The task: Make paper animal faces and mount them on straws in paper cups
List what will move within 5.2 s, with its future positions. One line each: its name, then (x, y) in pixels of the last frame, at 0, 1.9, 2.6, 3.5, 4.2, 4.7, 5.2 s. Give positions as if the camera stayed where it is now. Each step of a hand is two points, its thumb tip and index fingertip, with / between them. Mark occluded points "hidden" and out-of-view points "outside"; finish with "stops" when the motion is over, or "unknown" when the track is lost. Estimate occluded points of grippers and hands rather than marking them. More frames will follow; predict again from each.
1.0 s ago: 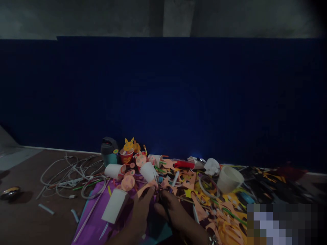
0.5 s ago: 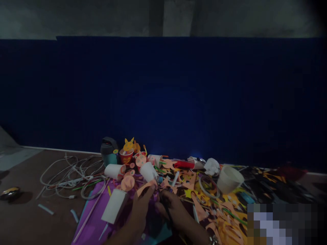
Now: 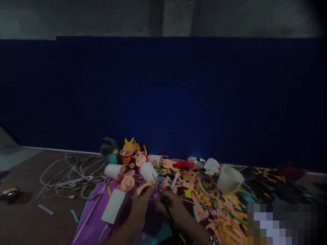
black-handled scissors: (159, 189) (160, 191) (160, 189) (160, 189) (162, 189) (172, 184) (169, 185)
small peach paper piece: (147, 186) (148, 185) (150, 182) (151, 183) (153, 185) (163, 190) (161, 186)
left hand: (153, 186)/(153, 183) (157, 187)/(155, 192) (157, 187)/(153, 193) (158, 188)/(153, 196) (157, 187)/(152, 192) (167, 200)/(164, 198) (159, 188)/(157, 192)
right hand: (154, 207)/(162, 205) (163, 205)/(167, 209) (157, 207)/(161, 204) (156, 207)/(161, 205) (160, 200)/(166, 204) (166, 190)/(167, 193) (163, 192)/(164, 191)

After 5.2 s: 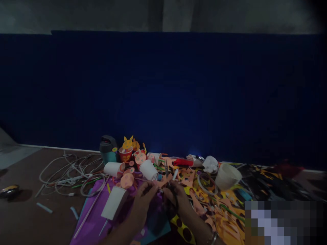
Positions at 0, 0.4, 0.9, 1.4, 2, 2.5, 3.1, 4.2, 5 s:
black-handled scissors: (168, 182) (159, 190) (157, 192) (159, 190) stops
small peach paper piece: (160, 184) (150, 177) (149, 178) (152, 181) stops
left hand: (158, 186)/(156, 189) (149, 180)/(148, 184) (150, 181)/(148, 187) (155, 184)/(153, 188) (156, 183)/(154, 188) (156, 184)/(154, 189) (156, 183)/(153, 189) (155, 184)/(154, 188) (156, 184)/(153, 191)
right hand: (161, 189)/(162, 189) (155, 210)/(158, 206) (155, 216)/(156, 209) (155, 211)/(158, 205) (158, 206)/(159, 204) (158, 204)/(161, 204) (158, 205)/(162, 205) (156, 205)/(159, 204) (156, 204)/(159, 204)

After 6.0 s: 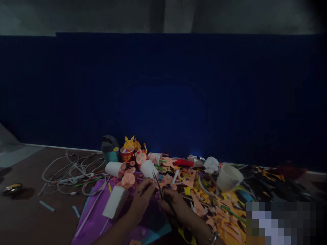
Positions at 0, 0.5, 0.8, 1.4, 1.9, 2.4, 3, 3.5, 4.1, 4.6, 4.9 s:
black-handled scissors: (160, 189) (160, 189) (160, 189) (161, 189) (166, 187) (172, 180) (172, 179) (179, 184) (160, 189) stops
small peach paper piece: (155, 183) (155, 184) (155, 184) (155, 186) (155, 193) (157, 191) (160, 190) (153, 178) stops
left hand: (157, 184)/(156, 192) (156, 183)/(154, 191) (156, 183)/(155, 191) (156, 186)/(153, 192) (156, 191)/(155, 197) (158, 213)/(159, 215) (161, 191)/(159, 196) (154, 180)/(151, 186) (152, 182)/(147, 189) stops
right hand: (157, 204)/(163, 204) (161, 199)/(162, 204) (161, 198)/(163, 204) (164, 204)/(164, 206) (167, 200)/(171, 202) (176, 185)/(171, 176) (175, 182)/(170, 175) (173, 182)/(172, 173) (159, 207)/(160, 204) stops

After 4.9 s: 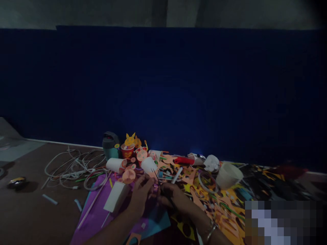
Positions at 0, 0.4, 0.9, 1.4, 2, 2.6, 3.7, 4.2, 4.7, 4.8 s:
right hand: (157, 203)/(159, 199) (157, 204)/(160, 199) (157, 199)/(160, 199) (156, 202)/(161, 200) (156, 202)/(162, 200) (156, 202)/(161, 200) (157, 200)/(162, 199) (158, 200)/(164, 200) (159, 198)/(165, 201) (160, 197)/(166, 202)

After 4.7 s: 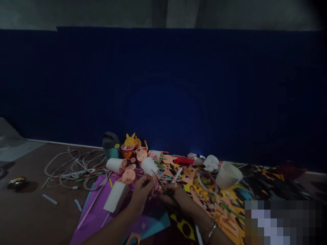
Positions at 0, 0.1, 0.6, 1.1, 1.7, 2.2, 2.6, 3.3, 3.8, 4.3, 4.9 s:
black-handled scissors: (160, 184) (160, 184) (160, 184) (161, 184) (167, 181) (170, 179) (168, 181) (160, 185) stops
small peach paper piece: (154, 180) (154, 180) (154, 180) (154, 179) (151, 176) (162, 187) (161, 183) (153, 179) stops
left hand: (156, 179)/(153, 186) (156, 179)/(153, 186) (156, 179)/(153, 186) (155, 179)/(151, 186) (152, 175)/(149, 183) (165, 188)/(161, 191) (162, 185)/(159, 188) (157, 180)/(154, 185) stops
right hand: (159, 198)/(165, 202) (160, 197)/(166, 202) (161, 200)/(166, 201) (161, 200)/(166, 200) (164, 191)/(166, 192) (164, 185)/(165, 186) (163, 186)/(164, 187) (157, 203)/(158, 197) (157, 203)/(155, 195) (157, 203)/(157, 198) (156, 201)/(161, 199)

